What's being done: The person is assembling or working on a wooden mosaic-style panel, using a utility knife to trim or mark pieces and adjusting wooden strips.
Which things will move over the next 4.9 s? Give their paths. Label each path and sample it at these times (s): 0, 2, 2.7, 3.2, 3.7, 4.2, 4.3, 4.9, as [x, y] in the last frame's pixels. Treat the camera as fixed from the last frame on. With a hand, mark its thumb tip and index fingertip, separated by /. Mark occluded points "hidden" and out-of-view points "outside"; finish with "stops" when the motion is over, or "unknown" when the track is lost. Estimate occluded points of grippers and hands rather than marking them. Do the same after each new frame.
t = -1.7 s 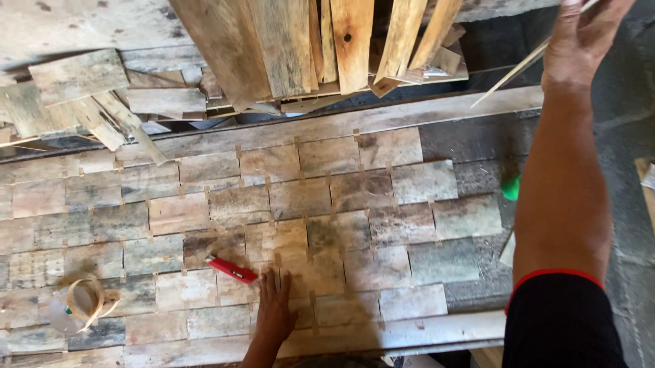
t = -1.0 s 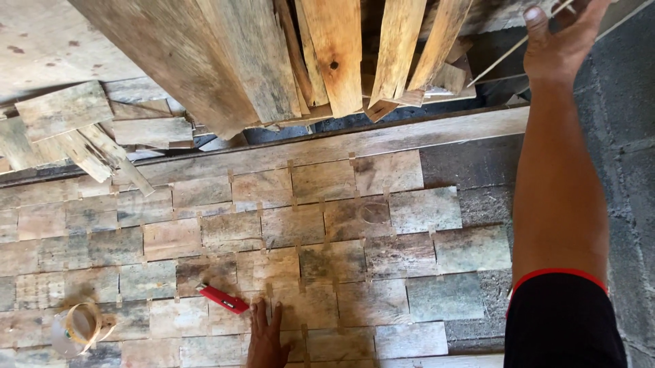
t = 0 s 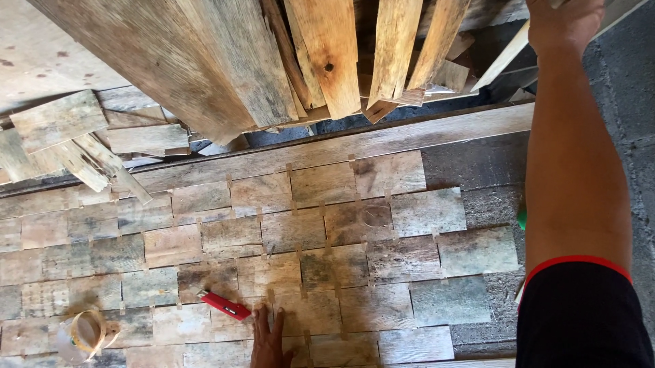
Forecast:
long wood veneer strip: [517, 45] [553, 31] [539, 71] [214, 126] [221, 123] [265, 65] [263, 61] [266, 39]
left hand: [298, 351]/[281, 305] [301, 352]/[285, 308] [299, 347]/[287, 304] [292, 339]/[287, 305] [290, 341]/[283, 309] [289, 328]/[286, 305] stops
right hand: [535, 5]/[568, 2] outside [557, 81]/[568, 31] [225, 184]/[247, 126] [235, 78]/[225, 71] [287, 59]/[281, 45] [285, 59]/[279, 42] [292, 51]/[280, 31]

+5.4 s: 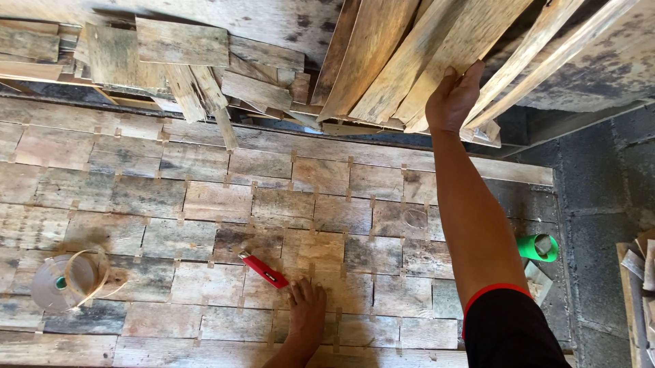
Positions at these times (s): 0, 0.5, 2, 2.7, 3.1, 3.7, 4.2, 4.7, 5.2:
long wood veneer strip: [463, 46] [466, 49] [407, 116] hidden hidden hidden hidden hidden hidden
red utility knife: [263, 270] [263, 270] [263, 270] [267, 255] [275, 268] [252, 347] outside outside outside
left hand: [316, 308]/[315, 283] [315, 311]/[315, 286] [320, 309]/[318, 282] [125, 320]/[120, 303] [87, 314]/[83, 291] [72, 327]/[41, 308] outside/[9, 359] outside outside
right hand: [451, 68]/[463, 56] [452, 65]/[467, 53] [314, 225]/[316, 216] [274, 277]/[280, 260] [275, 286]/[284, 274] outside/[252, 363] outside outside outside

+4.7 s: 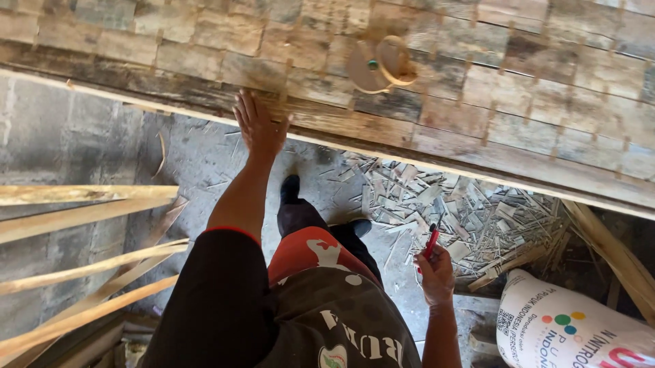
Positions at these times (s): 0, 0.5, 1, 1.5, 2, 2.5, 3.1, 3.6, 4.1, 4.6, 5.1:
red utility knife: [431, 243] [375, 194] [354, 159] [321, 100] [303, 86] [265, 83] [237, 70] [215, 61] [187, 49] stops
left hand: [292, 116]/[252, 94] [291, 123]/[261, 95] [228, 98]/[193, 80] [249, 121]/[239, 86] [134, 66]/[94, 60] [156, 62]/[126, 46] [150, 69]/[129, 36] [111, 59]/[94, 34] [73, 72]/[67, 46] [68, 79]/[64, 58] [65, 76]/[56, 52]
right hand: [420, 256]/[428, 246] [364, 206]/[370, 195] [341, 168]/[343, 163] [314, 109]/[318, 108] [296, 95]/[303, 97] [256, 87]/[264, 87] [229, 75]/[238, 73] [205, 62]/[216, 59] [181, 57]/[189, 50] [188, 64]/[191, 51] [183, 58]/[191, 49]

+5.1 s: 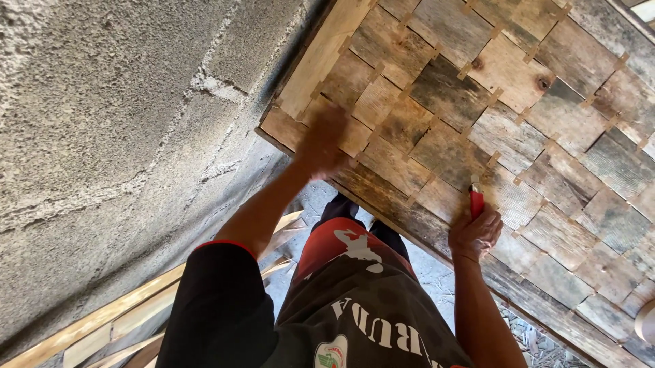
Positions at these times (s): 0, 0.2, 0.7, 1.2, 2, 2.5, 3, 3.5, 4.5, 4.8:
red utility knife: [477, 203] [472, 208] [471, 212] [469, 217] [462, 218] [456, 217] [454, 218] [452, 213] [448, 198] [448, 195]
left hand: [355, 166]/[348, 115] [367, 171]/[377, 125] [399, 145]/[404, 102] [415, 129]/[427, 83] [443, 154]/[478, 112] [453, 79]/[458, 33] [460, 84]/[472, 39] [482, 4]/outside [549, 39]/outside [588, 29]/outside
right hand: [470, 207]/[485, 204] [467, 210]/[482, 206] [464, 215]/[481, 213] [465, 219]/[480, 217] [456, 221]/[474, 218] [452, 221]/[469, 218] [451, 223]/[466, 220] [450, 218]/[465, 215] [444, 204]/[462, 201] [444, 202]/[463, 198]

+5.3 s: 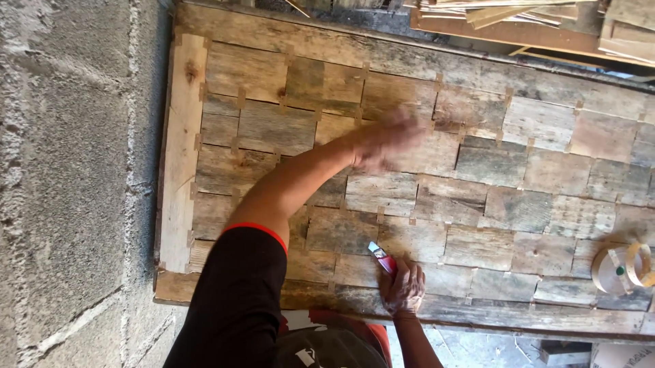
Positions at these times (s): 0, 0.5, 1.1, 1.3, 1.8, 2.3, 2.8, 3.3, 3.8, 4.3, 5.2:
red utility knife: [385, 261] [389, 259] [413, 258] [453, 248] [481, 205] [414, 159] [465, 207] [454, 231] [470, 219] [623, 286] [615, 263]
left hand: [406, 157]/[414, 118] [410, 142]/[411, 119] [380, 157]/[356, 124] [405, 227]/[411, 180] [404, 226]/[412, 186] [382, 206]/[351, 172] [390, 215]/[366, 174] [394, 212]/[365, 179] [422, 275]/[414, 230] [472, 291]/[472, 249] [511, 281]/[512, 260]
right hand: [387, 268]/[399, 254] [393, 271]/[404, 258] [409, 268]/[417, 255] [448, 254]/[446, 243] [477, 205]/[468, 202] [406, 168]/[407, 166] [454, 210]/[452, 207] [457, 239]/[460, 233] [472, 236]/[473, 235] [612, 280]/[615, 283] [617, 266]/[612, 269]

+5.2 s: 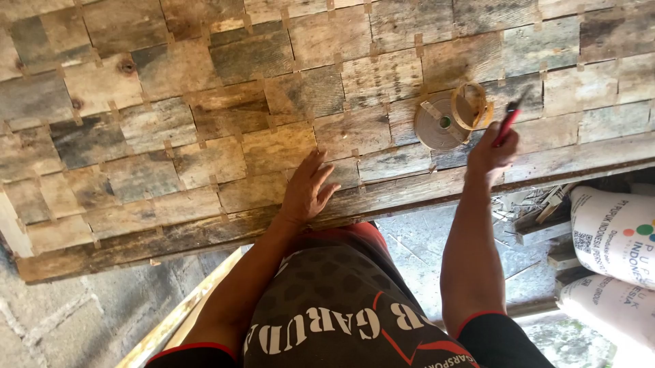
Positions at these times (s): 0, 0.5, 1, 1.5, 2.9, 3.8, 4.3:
red utility knife: [507, 123] [402, 149] [382, 138] [350, 126] [350, 126] [350, 126] hidden
left hand: [338, 185]/[330, 164] [324, 192]/[320, 174] [311, 193]/[307, 192] [372, 185]/[366, 180] [558, 162]/[537, 142] outside outside
right hand: [498, 125]/[499, 131] [399, 154]/[409, 144] [381, 150]/[394, 137] [430, 147]/[433, 131] outside outside outside

